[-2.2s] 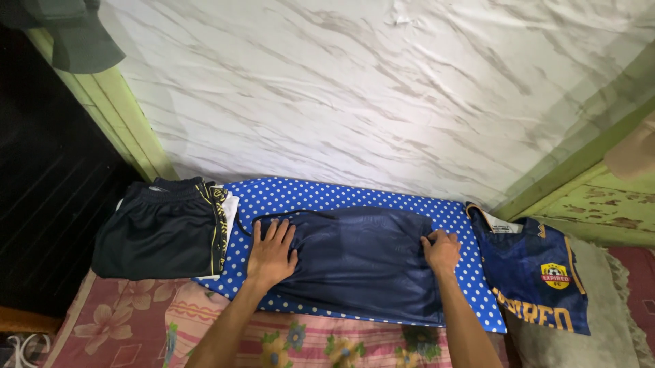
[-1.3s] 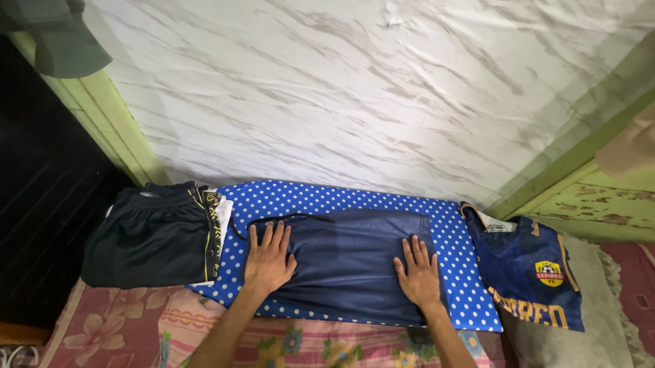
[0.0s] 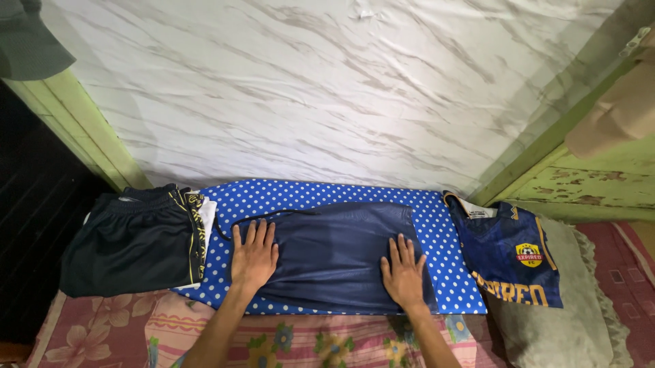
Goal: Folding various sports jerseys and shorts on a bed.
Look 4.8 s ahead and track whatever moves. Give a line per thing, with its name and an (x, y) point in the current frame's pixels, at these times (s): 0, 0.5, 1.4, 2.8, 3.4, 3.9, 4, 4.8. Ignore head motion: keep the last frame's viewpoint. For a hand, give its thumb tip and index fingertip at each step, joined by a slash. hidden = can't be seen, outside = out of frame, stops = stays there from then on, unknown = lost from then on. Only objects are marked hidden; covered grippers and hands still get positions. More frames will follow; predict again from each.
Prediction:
navy blue shorts: (333, 258) (333, 258) (333, 258) (346, 256) (361, 257) stops
left hand: (277, 245)/(271, 223) (275, 248)/(271, 224) (265, 236)/(253, 214) (291, 264)/(280, 234) (331, 259)/(324, 229) (332, 266)/(321, 237) (332, 263)/(322, 238) (333, 219)/(313, 220)
right hand: (383, 260)/(393, 240) (329, 235)/(336, 213) (369, 268)/(375, 245) (287, 232)/(291, 226) (397, 235)/(391, 237) (390, 240)/(412, 222) (381, 241)/(402, 224) (387, 245)/(407, 227)

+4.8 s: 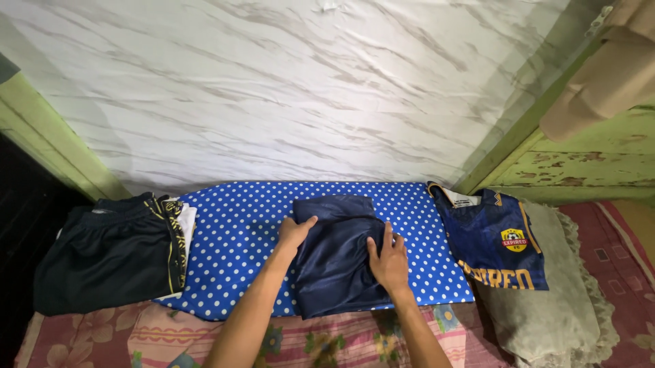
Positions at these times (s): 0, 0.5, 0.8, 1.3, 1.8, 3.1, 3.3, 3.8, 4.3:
navy blue shorts: (340, 256) (355, 258) (354, 256) (300, 237) (137, 220) (112, 257) (126, 250) (102, 255) (102, 255)
left hand: (315, 218)/(295, 220) (326, 216)/(333, 212) (316, 227)/(319, 218) (236, 223)/(249, 217) (38, 241)/(42, 207) (33, 294)/(12, 294) (54, 272)/(3, 258) (284, 248)/(291, 239) (325, 259)/(331, 249)
right hand: (368, 240)/(387, 221) (360, 305)/(344, 317) (384, 287)/(384, 279) (345, 249)/(343, 216) (207, 230)/(193, 180) (162, 265)/(165, 218) (199, 243)/(206, 213) (371, 241)/(366, 227) (440, 255)/(451, 247)

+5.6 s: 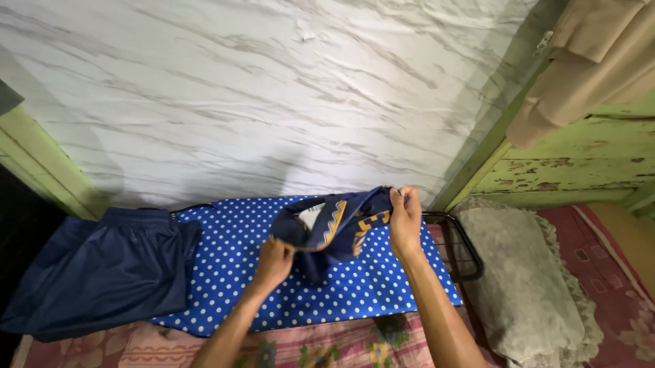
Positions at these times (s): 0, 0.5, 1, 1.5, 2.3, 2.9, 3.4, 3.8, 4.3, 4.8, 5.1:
blue and gold sports jersey: (330, 230) (300, 248) (300, 255) (292, 267) (285, 274) (290, 273) (286, 273) (268, 283) (288, 249) (287, 237) (293, 226)
left hand: (292, 246)/(294, 236) (252, 233)/(254, 218) (241, 258)/(239, 245) (230, 266)/(240, 247) (228, 274)/(236, 250) (237, 273)/(244, 256) (248, 277)/(247, 248) (305, 274)/(307, 254) (275, 227)/(284, 212) (245, 206)/(250, 171) (234, 200)/(250, 157)
right hand: (394, 191)/(397, 200) (369, 227)/(360, 217) (369, 256)/(372, 248) (359, 268)/(360, 253) (351, 283)/(346, 268) (362, 253)/(352, 233) (347, 266)/(340, 251) (326, 267)/(303, 239) (330, 262)/(331, 225) (368, 217)/(364, 210) (384, 185)/(377, 180)

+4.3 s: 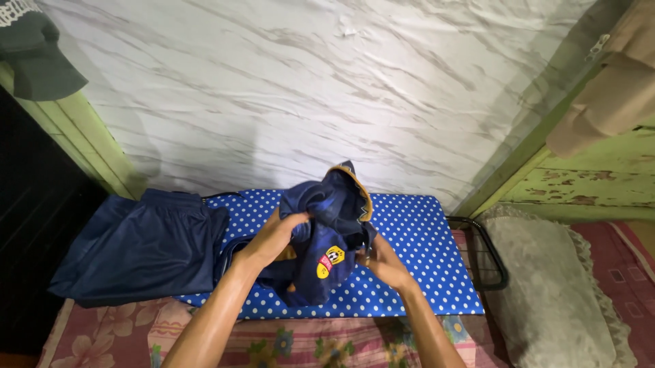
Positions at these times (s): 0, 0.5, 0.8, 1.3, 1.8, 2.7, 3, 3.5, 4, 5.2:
blue and gold sports jersey: (319, 237) (321, 225) (327, 214) (336, 176) (340, 181) (334, 197) (331, 200) (334, 200) (336, 202) (320, 221)
left hand: (307, 215)/(316, 201) (281, 193)/(287, 159) (270, 186)/(288, 145) (263, 135)/(253, 122) (254, 118)/(234, 108) (253, 136)/(236, 136) (247, 134)/(244, 130) (245, 135)/(226, 133) (227, 131)/(224, 122) (217, 128)/(221, 123)
right hand: (356, 255)/(360, 218) (399, 213)/(395, 205) (418, 182)/(411, 177) (468, 117)/(458, 100) (472, 112)/(462, 100) (440, 136)/(441, 124) (432, 156)/(432, 148) (452, 144)/(465, 142) (458, 145)/(466, 144) (417, 183)/(418, 170)

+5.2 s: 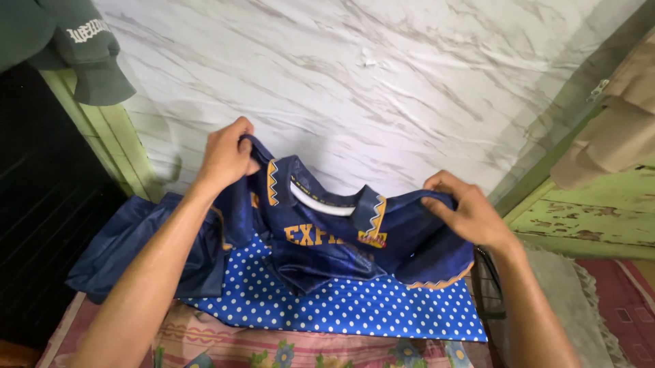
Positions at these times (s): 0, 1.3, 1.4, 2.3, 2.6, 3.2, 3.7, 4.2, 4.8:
blue and gold sports jersey: (333, 233) (328, 279) (328, 274) (341, 221) (344, 195) (358, 184) (346, 215) (346, 217) (350, 227)
left hand: (245, 141)/(249, 137) (327, 191)/(341, 164) (311, 183)/(325, 158) (280, 208)/(274, 191) (274, 185)/(277, 140) (241, 99)/(242, 77) (249, 147)/(252, 142) (249, 151)/(252, 147) (275, 177)/(274, 186)
right hand: (425, 203)/(427, 192) (339, 196)/(345, 182) (354, 180)/(358, 165) (459, 141)/(468, 153) (499, 130)/(493, 139) (533, 116)/(535, 131) (461, 170)/(460, 169) (462, 174)/(462, 171) (455, 183)/(454, 193)

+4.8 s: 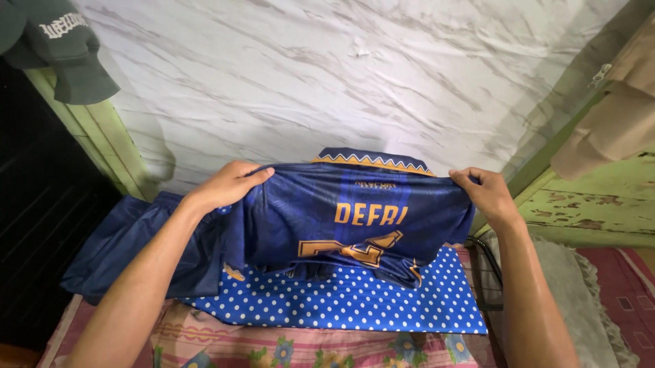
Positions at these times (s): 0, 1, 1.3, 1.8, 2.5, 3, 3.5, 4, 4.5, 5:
blue and gold sports jersey: (348, 220) (368, 217) (344, 195) (360, 184) (313, 181) (339, 182) (344, 187) (349, 197) (353, 210) (336, 201)
left hand: (271, 171)/(270, 180) (344, 135)/(350, 130) (331, 98)/(333, 90) (337, 89)/(338, 79) (196, 55)/(193, 55) (199, 91)/(186, 70) (221, 113)/(220, 87) (211, 113)/(203, 98) (244, 150)/(252, 142) (224, 174)/(230, 133)
right hand: (452, 173)/(452, 183) (396, 238)/(406, 210) (361, 246)/(375, 226) (332, 245)/(336, 231) (465, 224)/(461, 216) (535, 152)/(531, 144) (549, 149)/(539, 146) (529, 163)/(519, 160) (496, 184)/(490, 183) (505, 208)/(503, 202)

